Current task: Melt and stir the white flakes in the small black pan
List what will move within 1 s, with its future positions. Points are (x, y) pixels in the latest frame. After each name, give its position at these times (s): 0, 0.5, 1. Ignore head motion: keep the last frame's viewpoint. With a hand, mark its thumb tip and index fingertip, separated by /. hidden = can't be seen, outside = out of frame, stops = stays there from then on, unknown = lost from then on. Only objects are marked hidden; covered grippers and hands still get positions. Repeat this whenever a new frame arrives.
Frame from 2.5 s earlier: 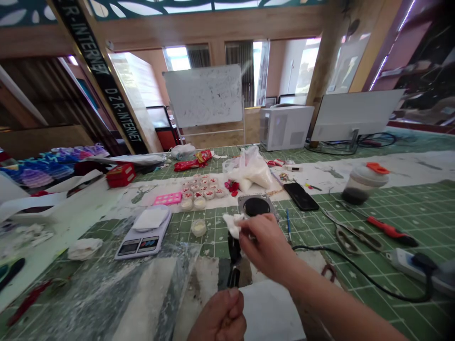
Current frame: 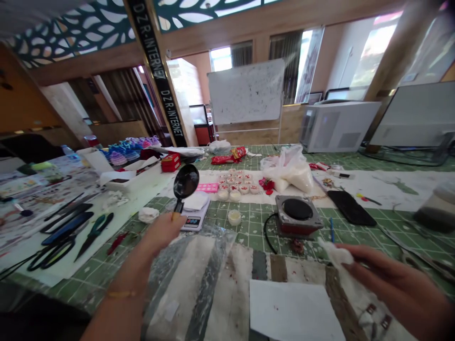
small black pan with wooden handle: (186, 182) (196, 195) (204, 196)
crumpled white tissue: (338, 258) (355, 254) (371, 250)
left hand: (188, 217)/(179, 229) (194, 212)/(188, 217) (199, 212)/(233, 212)

